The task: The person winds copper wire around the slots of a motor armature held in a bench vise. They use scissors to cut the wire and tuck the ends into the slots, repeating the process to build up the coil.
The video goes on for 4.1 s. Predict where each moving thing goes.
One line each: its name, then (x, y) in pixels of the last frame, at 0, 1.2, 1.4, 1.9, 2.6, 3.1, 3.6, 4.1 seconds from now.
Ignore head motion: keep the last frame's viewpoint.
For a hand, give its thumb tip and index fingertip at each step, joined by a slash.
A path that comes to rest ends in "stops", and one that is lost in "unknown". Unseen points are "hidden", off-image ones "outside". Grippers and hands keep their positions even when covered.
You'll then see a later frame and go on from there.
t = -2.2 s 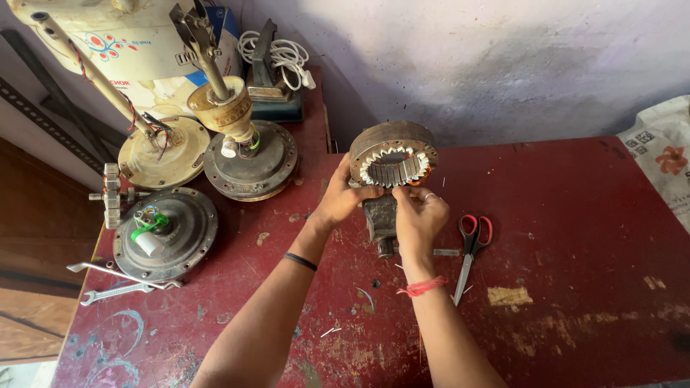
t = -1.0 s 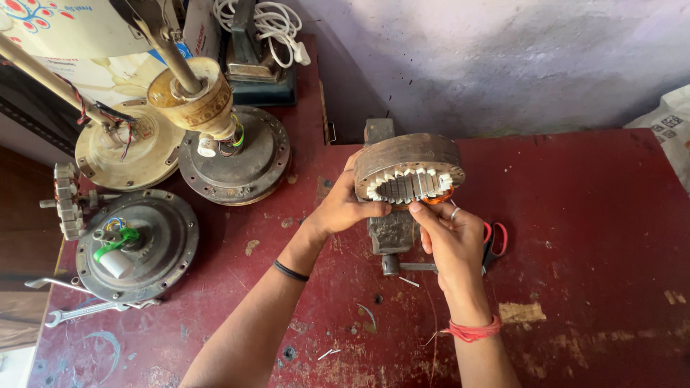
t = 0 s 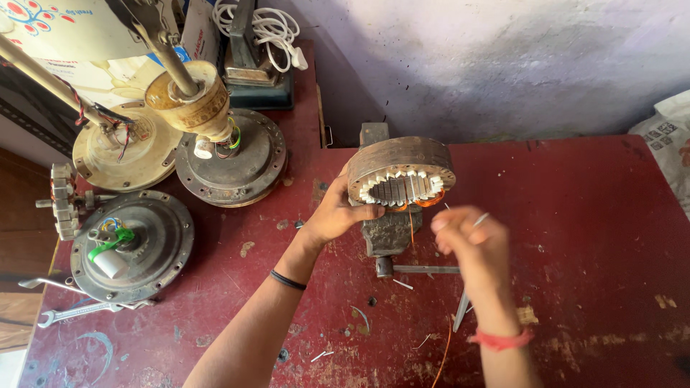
thin copper wire: (412, 232) (428, 281) (429, 281) (429, 281) (429, 287) (432, 304) (435, 309) (436, 320)
left hand: (382, 213)/(384, 172) (379, 210)/(380, 158) (379, 210)/(380, 159) (382, 212)/(380, 158) (378, 211)/(376, 158) (383, 216)/(377, 158) (382, 216)/(379, 169) (379, 215)/(382, 177)
right hand: (437, 224)/(438, 221) (405, 206)/(403, 182) (404, 206)/(403, 179) (406, 210)/(403, 168) (401, 210)/(399, 184) (400, 216)/(407, 172) (401, 210)/(408, 172) (406, 226)/(424, 209)

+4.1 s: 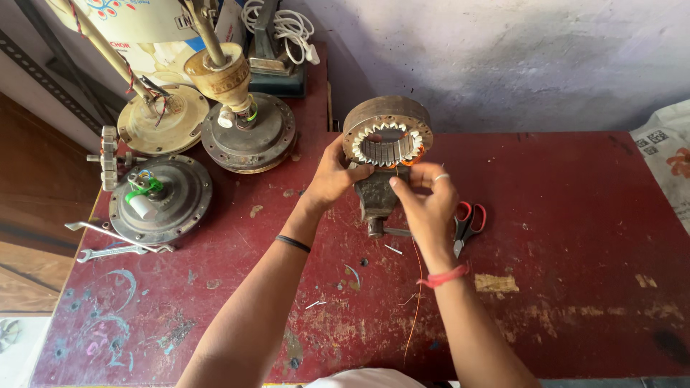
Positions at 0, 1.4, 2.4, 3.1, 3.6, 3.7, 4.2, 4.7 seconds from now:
thin copper wire: (418, 264) (396, 203) (399, 219) (391, 201) (390, 193) (390, 192) (392, 187) (394, 198)
left hand: (371, 171)/(375, 139) (373, 173)/(378, 139) (373, 170)/(376, 132) (373, 169)/(373, 124) stops
right hand: (395, 182)/(410, 169) (394, 212)/(396, 209) (402, 229)/(406, 223) (393, 165)/(399, 128) (393, 163)/(405, 121) (392, 165)/(401, 122) (393, 163)/(398, 126) (391, 167)/(393, 141)

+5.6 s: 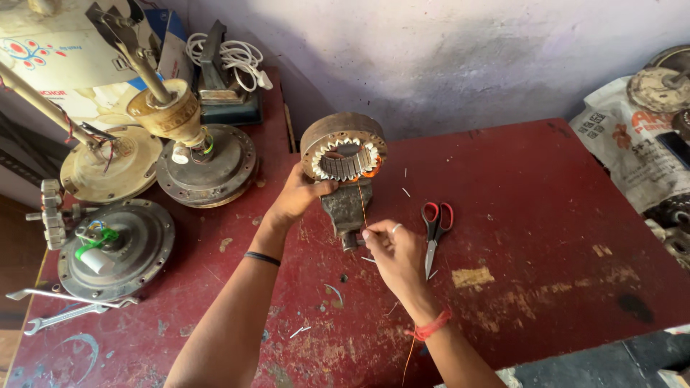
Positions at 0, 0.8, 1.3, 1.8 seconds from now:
thin copper wire: (365, 228) (358, 279) (363, 285) (374, 258)
right hand: (368, 234)/(367, 235) (394, 309)/(401, 284) (355, 192)/(361, 189) (379, 271)/(378, 276)

